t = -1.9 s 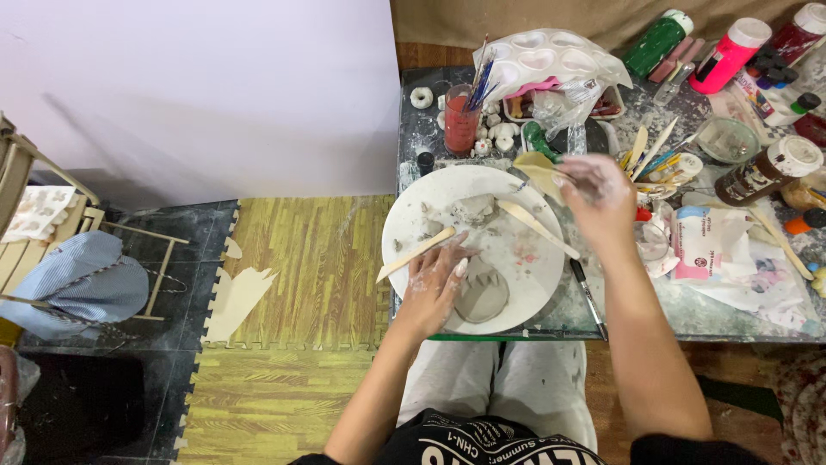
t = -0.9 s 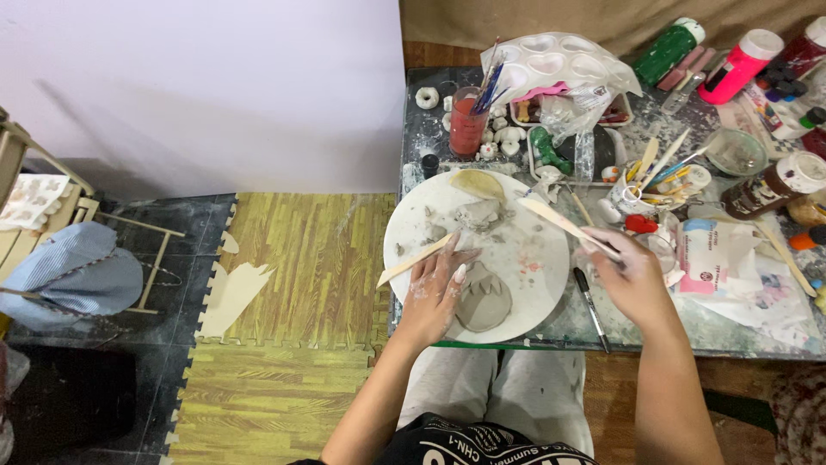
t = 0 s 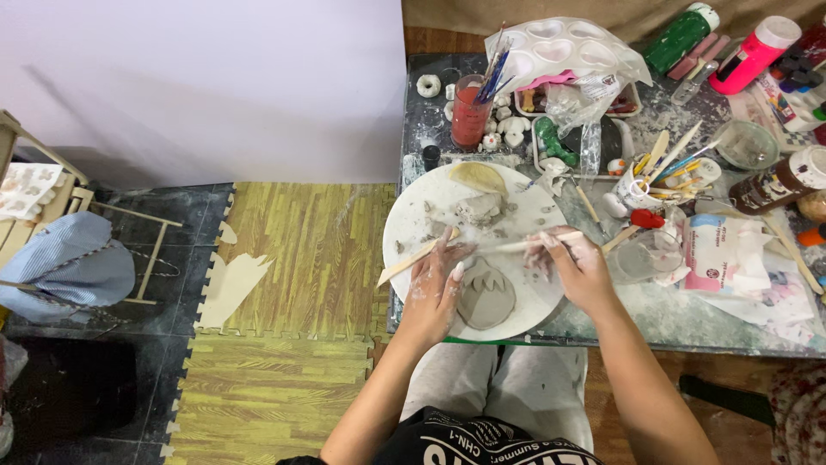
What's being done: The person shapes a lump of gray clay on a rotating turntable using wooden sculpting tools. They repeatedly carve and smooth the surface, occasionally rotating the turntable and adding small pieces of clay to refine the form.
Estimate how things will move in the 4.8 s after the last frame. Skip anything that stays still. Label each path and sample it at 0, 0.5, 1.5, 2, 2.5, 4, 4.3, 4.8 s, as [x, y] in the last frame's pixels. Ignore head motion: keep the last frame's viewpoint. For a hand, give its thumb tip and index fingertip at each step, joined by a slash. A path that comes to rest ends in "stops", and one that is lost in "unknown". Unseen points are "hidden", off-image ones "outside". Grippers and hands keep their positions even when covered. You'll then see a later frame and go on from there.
pale wooden sculpting knife: [529, 244] [533, 251] [523, 269] [566, 245] [523, 225] [582, 282] [519, 298] [515, 297]
rough gray clay lump: [479, 208] [479, 208] [479, 208] [479, 208] [479, 208] [502, 215] [504, 217] [488, 198]
left hand: [462, 269]/[446, 227] [463, 270]/[450, 228] [461, 273]/[440, 231] [460, 280]/[455, 241] [459, 278]/[455, 237] [502, 239]/[498, 200] [505, 238]/[501, 200] [500, 211]/[489, 183]
right hand: [548, 243]/[533, 241] [550, 243]/[535, 244] [534, 270]/[536, 272] [569, 241]/[562, 238] [520, 223]/[521, 220] [581, 295]/[581, 282] [516, 314]/[519, 296] [500, 346]/[508, 285]

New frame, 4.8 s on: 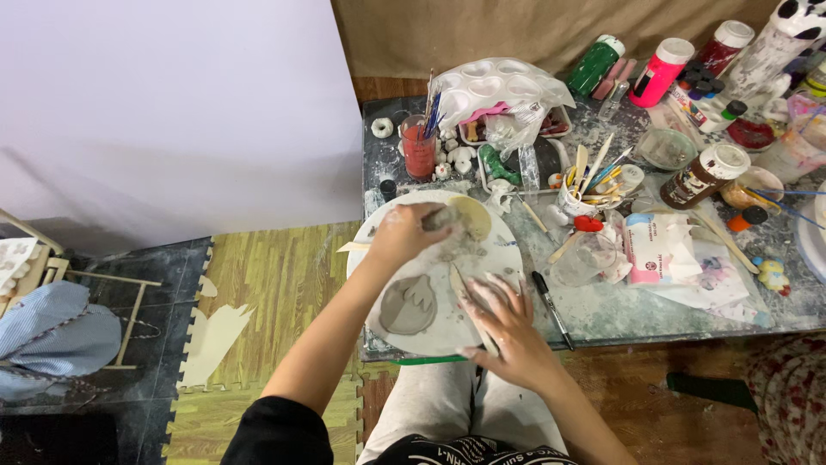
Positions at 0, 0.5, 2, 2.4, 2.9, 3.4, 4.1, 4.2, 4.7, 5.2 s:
pale wooden sculpting knife: [472, 309] [451, 321] stops
rough gray clay lump: [439, 220] [392, 207] [407, 219] [403, 214] [382, 219] [369, 216] [376, 219] [379, 220] [386, 224] [385, 224]
left hand: [451, 230]/[441, 206] [392, 191]/[393, 190] [403, 215]/[396, 199] [396, 202]/[393, 196] [375, 206]/[371, 197] [356, 204]/[371, 202] [376, 216]/[370, 204] [380, 219]/[373, 205] [389, 224]/[382, 208] [389, 223]/[383, 209]
right hand: [463, 356]/[463, 298] [502, 299]/[501, 280] [471, 277]/[466, 261] [451, 256]/[442, 246] [445, 248]/[426, 238] [429, 248]/[403, 207] [459, 252]/[433, 220] [466, 257]/[446, 212] [450, 259]/[439, 207] [454, 254]/[442, 201]

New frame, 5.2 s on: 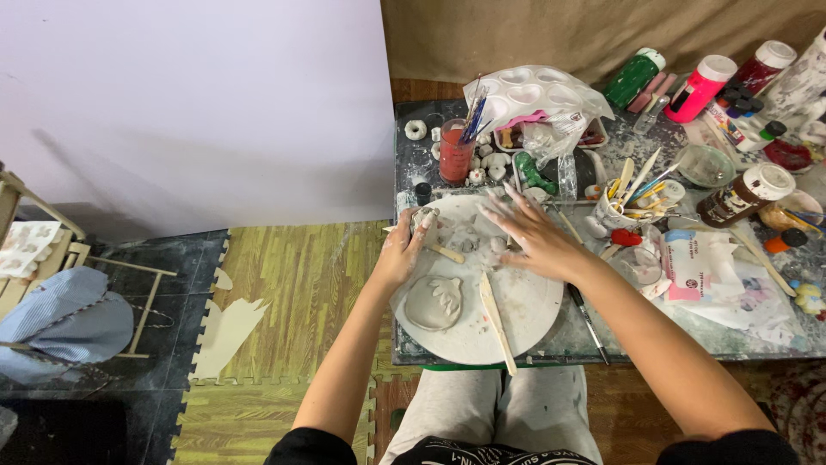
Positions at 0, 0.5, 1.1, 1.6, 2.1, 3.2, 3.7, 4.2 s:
yellow half-round sponge: [520, 224] [519, 223] [553, 233] [526, 266] [463, 238] [528, 208] [567, 225] hidden
rough gray clay lump: [423, 223] [428, 222] [431, 222] [430, 230] [431, 238] [450, 255] [461, 259] [535, 278]
left hand: [426, 223]/[418, 209] [426, 223]/[418, 210] [425, 224]/[419, 210] [425, 229]/[418, 214] [422, 230]/[415, 213] [432, 228]/[431, 208] [444, 244]/[430, 209] [383, 267]/[376, 248]
right hand: [490, 258]/[481, 205] [535, 252]/[513, 229] [575, 249]/[569, 227] [524, 294]/[526, 268] [474, 256]/[469, 243] [534, 210]/[531, 200] [568, 212]/[572, 201] [571, 287]/[570, 279]

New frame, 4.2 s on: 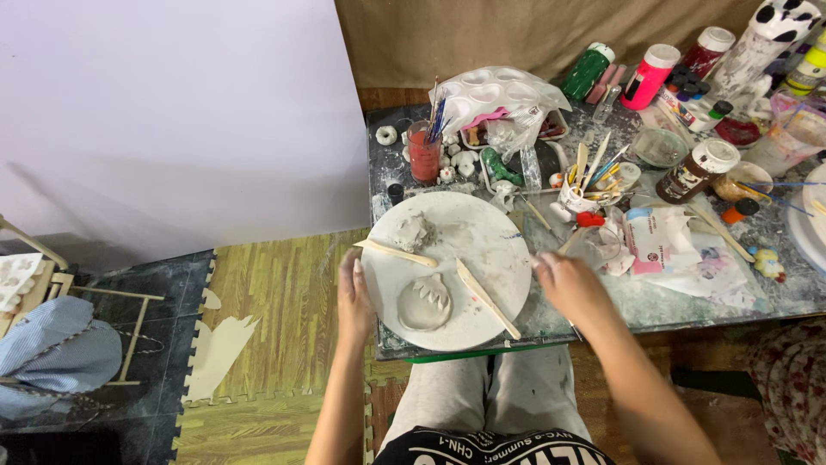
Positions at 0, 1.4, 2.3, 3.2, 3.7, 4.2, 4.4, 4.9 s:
pale wooden sculpting knife: [488, 298] [535, 275] [543, 279] [581, 275] [551, 271] [507, 265] [473, 252] [473, 252]
angle-tipped wooden modeling tool: [396, 253] [415, 237] [391, 207] [489, 214] [492, 219] [492, 219] [492, 219] [521, 213]
left hand: [358, 264]/[352, 247] [398, 214]/[397, 197] [353, 176]/[362, 174] [468, 173]/[465, 166] [426, 265]/[424, 239] [369, 272]/[373, 252] [364, 270]/[358, 249] [366, 274]/[375, 251]
right hand: [541, 269]/[541, 262] [562, 305]/[553, 306] [566, 303]/[556, 310] [582, 311]/[569, 319] [569, 307]/[557, 313] [538, 263]/[552, 273] [502, 234]/[515, 210] [529, 222]/[526, 209]

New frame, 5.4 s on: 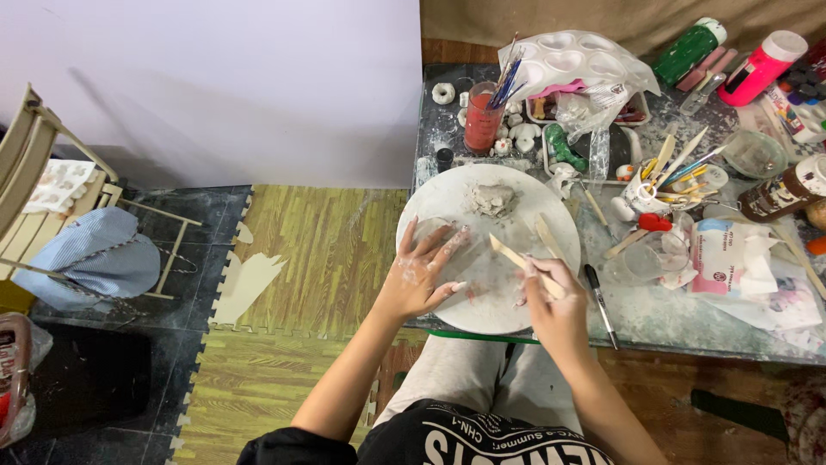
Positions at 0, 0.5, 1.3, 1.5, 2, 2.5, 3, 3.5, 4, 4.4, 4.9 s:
angle-tipped wooden modeling tool: [525, 265] [488, 260] [578, 245] [587, 246] [600, 260] [528, 239] [493, 246] [486, 249] [507, 250] [512, 243] [514, 252]
left hand: [467, 287]/[463, 231] [467, 286]/[453, 225] [464, 284]/[463, 230] [439, 259]/[433, 212] [397, 256]/[373, 225] [397, 250]/[377, 221] [397, 246]/[381, 216] [398, 246]/[382, 217] [401, 255]/[382, 226] [403, 259]/[383, 230] [407, 267]/[386, 238]
right hand: [526, 276]/[524, 265] [493, 273]/[492, 266] [588, 239]/[578, 230] [596, 243]/[633, 215] [595, 260]/[566, 243] [516, 254]/[507, 244] [493, 257]/[478, 244] [488, 255]/[478, 244] [495, 259]/[492, 248] [503, 254]/[497, 244] [499, 248]/[506, 257]

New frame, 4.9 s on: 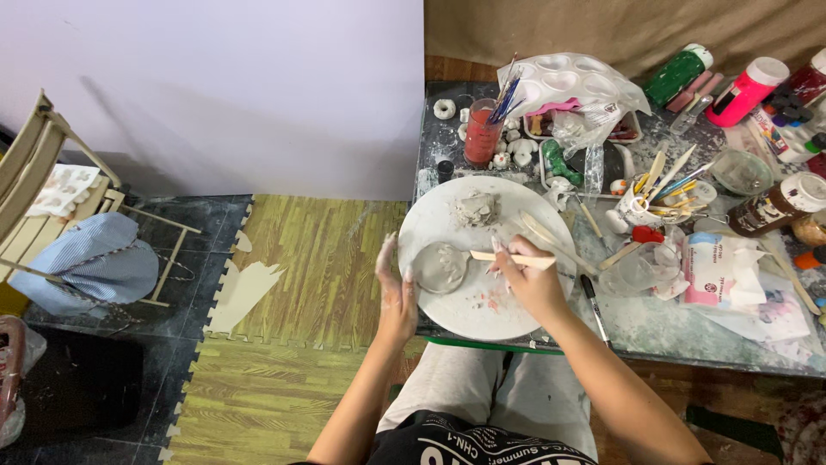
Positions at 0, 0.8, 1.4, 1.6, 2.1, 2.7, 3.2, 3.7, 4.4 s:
angle-tipped wooden modeling tool: [514, 258] [519, 274] [517, 283] [516, 278] [534, 257] [540, 265] [536, 272] [574, 270] [535, 265]
left hand: [409, 271]/[388, 242] [420, 278]/[399, 248] [422, 283]/[399, 253] [424, 286]/[402, 255] [408, 284]/[395, 259] [451, 279]/[450, 244] [464, 287]/[461, 248] [471, 275]/[472, 237] [471, 280]/[463, 238]
right hand: [499, 254]/[506, 263] [500, 262]/[508, 272] [496, 277]/[505, 284] [500, 272]/[507, 279] [517, 257]/[516, 259] [521, 263]/[522, 265] [520, 275]/[518, 269] [552, 270]/[550, 266] [517, 263]/[519, 270]

